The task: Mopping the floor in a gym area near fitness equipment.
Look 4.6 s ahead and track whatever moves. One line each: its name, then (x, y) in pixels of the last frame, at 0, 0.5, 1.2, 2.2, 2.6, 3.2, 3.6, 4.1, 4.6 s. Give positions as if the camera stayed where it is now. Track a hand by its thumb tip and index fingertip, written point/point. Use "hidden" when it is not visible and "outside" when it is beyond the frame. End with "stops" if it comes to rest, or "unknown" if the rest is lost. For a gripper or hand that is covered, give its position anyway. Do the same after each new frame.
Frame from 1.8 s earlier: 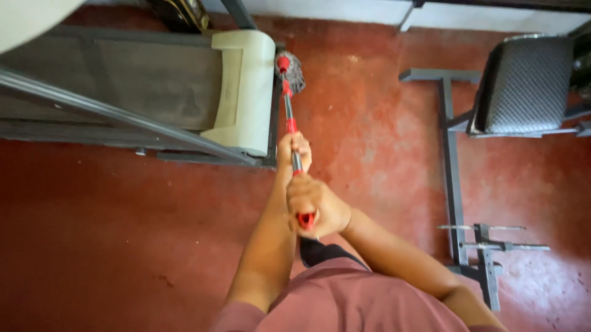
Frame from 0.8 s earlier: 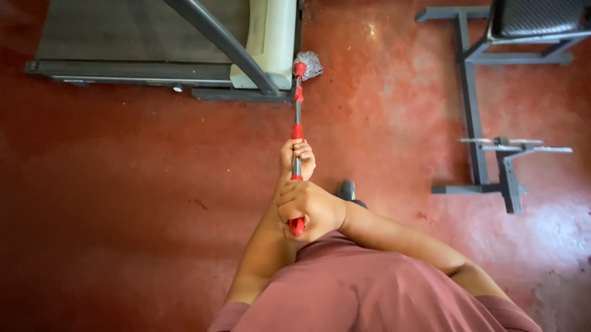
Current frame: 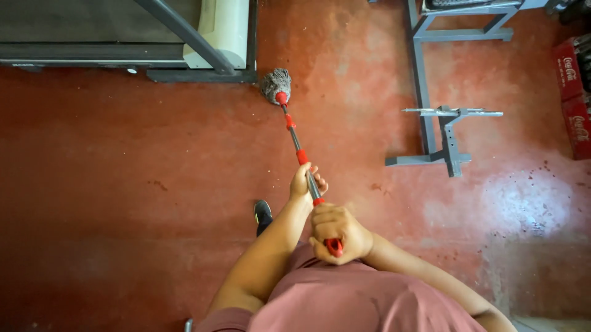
string mop with red and silver handle: (302, 157) (298, 124) (284, 128) (280, 113) (275, 114) (301, 114) (322, 118) (311, 117) (285, 57)
left hand: (307, 162)/(312, 168) (306, 193)/(295, 164) (313, 163)/(311, 174) (322, 173)/(321, 156) (324, 159)/(315, 167) (335, 161)/(326, 163) (365, 164)/(356, 168) (339, 162)/(327, 171) (307, 113)/(299, 107)
right hand: (310, 240)/(326, 242) (304, 185)/(315, 189) (285, 186)/(296, 194) (283, 192)/(288, 194) (276, 178)/(280, 189) (304, 164)/(314, 177) (343, 165)/(352, 189) (294, 188)/(301, 197) (264, 104)/(277, 116)

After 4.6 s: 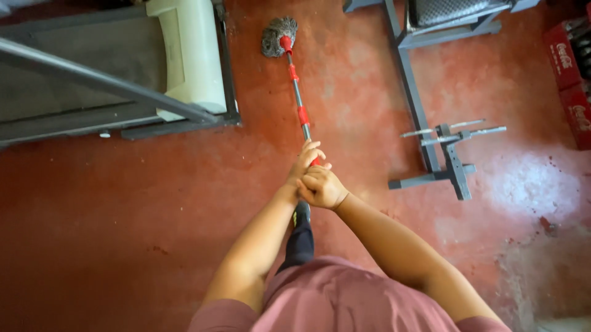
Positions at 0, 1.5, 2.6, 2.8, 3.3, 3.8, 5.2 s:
string mop with red and silver handle: (303, 115) (418, 224) (360, 119) (378, 138) (363, 87) (363, 35) (479, 190)
left hand: (331, 163)/(322, 159) (406, 202)/(399, 217) (405, 163)/(393, 159) (410, 173)/(396, 181) (365, 135)/(363, 117) (332, 148)/(325, 117) (480, 241)/(489, 212)
right hand: (298, 182)/(312, 189) outside (391, 190)/(390, 218) (404, 243)/(398, 252) (357, 135)/(357, 148) (344, 80)/(347, 102) (528, 267)/(505, 280)

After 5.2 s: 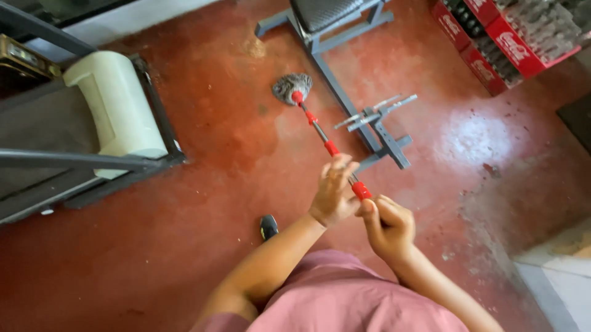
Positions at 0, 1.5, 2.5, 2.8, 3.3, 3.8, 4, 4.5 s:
string mop with red and silver handle: (331, 148) (285, 80) (318, 226) (315, 220) (304, 227) outside outside outside
left hand: (365, 198)/(356, 168) (301, 143)/(295, 110) (353, 246)/(344, 258) (366, 247)/(353, 235) (346, 239)/(342, 234) (254, 311)/(242, 321) outside outside
right hand: (366, 200)/(359, 219) (280, 122)/(292, 136) outside (388, 297)/(378, 298) (377, 315)/(373, 318) outside outside outside

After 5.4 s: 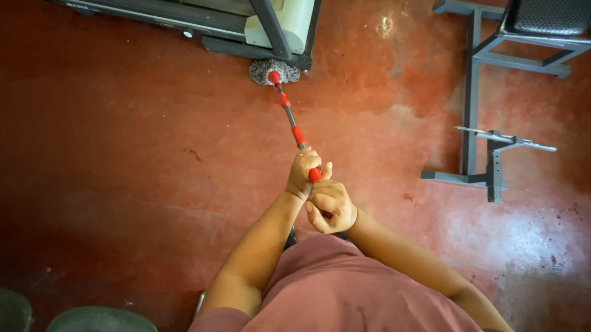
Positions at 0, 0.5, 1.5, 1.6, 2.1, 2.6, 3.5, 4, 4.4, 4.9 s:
string mop with red and silver handle: (298, 135) (339, 124) (344, 121) (349, 126) (355, 126) (363, 108) (375, 115) (431, 122) (524, 155) (510, 147)
left hand: (330, 165)/(319, 170) (370, 138)/(359, 143) (372, 151)/(354, 152) (381, 149)/(359, 157) (364, 151)/(360, 156) (377, 153)/(367, 146) (377, 153)/(370, 148) (438, 148)/(420, 163) (532, 185)/(517, 197) (488, 172)/(473, 174)
right hand: (310, 205)/(310, 209) (390, 172)/(386, 189) (356, 180)/(359, 193) (370, 181)/(371, 197) (353, 189)/(352, 196) (361, 162)/(361, 173) (373, 178)/(371, 186) (489, 182)/(466, 199) outside/(588, 247) (519, 189)/(501, 194)

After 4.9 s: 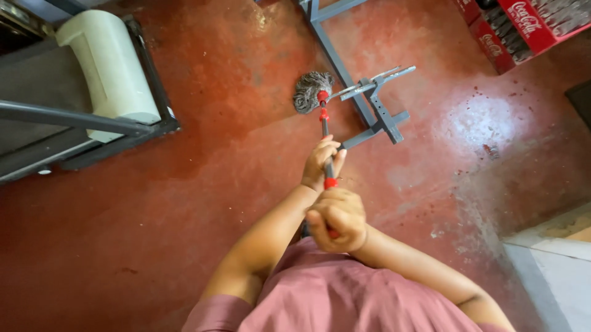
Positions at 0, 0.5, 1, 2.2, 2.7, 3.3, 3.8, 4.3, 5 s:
string mop with red and silver handle: (326, 140) (309, 133) (287, 112) (208, 82) (171, 85) (201, 75) (228, 62) (249, 85) (241, 173)
left hand: (345, 152)/(336, 161) (320, 147)/(313, 154) (297, 132)/(287, 138) (232, 116)/(224, 130) (215, 141)/(199, 144) (234, 124)/(221, 132) (252, 107)/(242, 114) (273, 135)/(265, 136) (287, 198)/(276, 209)
right hand: (310, 215)/(309, 219) (270, 221)/(274, 220) (232, 184)/(243, 185) (163, 135)/(175, 143) (117, 156)/(122, 162) (146, 132)/(163, 148) (191, 105)/(201, 116) (211, 133)/(223, 139) (236, 264)/(242, 260)

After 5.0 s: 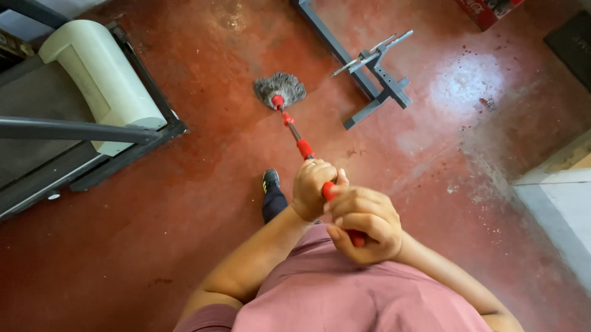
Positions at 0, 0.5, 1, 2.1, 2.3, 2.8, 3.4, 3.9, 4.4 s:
string mop with red and silver handle: (304, 148) (269, 113) (229, 35) (218, 15) (231, 23) (306, 50) (393, 97) (339, 89) (409, 92)
left hand: (341, 171)/(332, 183) (304, 142)/(297, 153) (242, 75)/(247, 70) (248, 82)/(250, 71) (261, 85)/(268, 68) (350, 96)/(343, 90) (449, 122)/(431, 134) (367, 118)/(360, 121) (458, 109)/(442, 125)
right hand: (330, 227)/(335, 221) (288, 189)/(281, 192) (232, 99)/(232, 83) (215, 77)/(205, 73) (241, 83)/(229, 78) (347, 86)/(336, 87) (486, 153)/(484, 155) (389, 141)/(386, 139) (515, 143)/(502, 148)

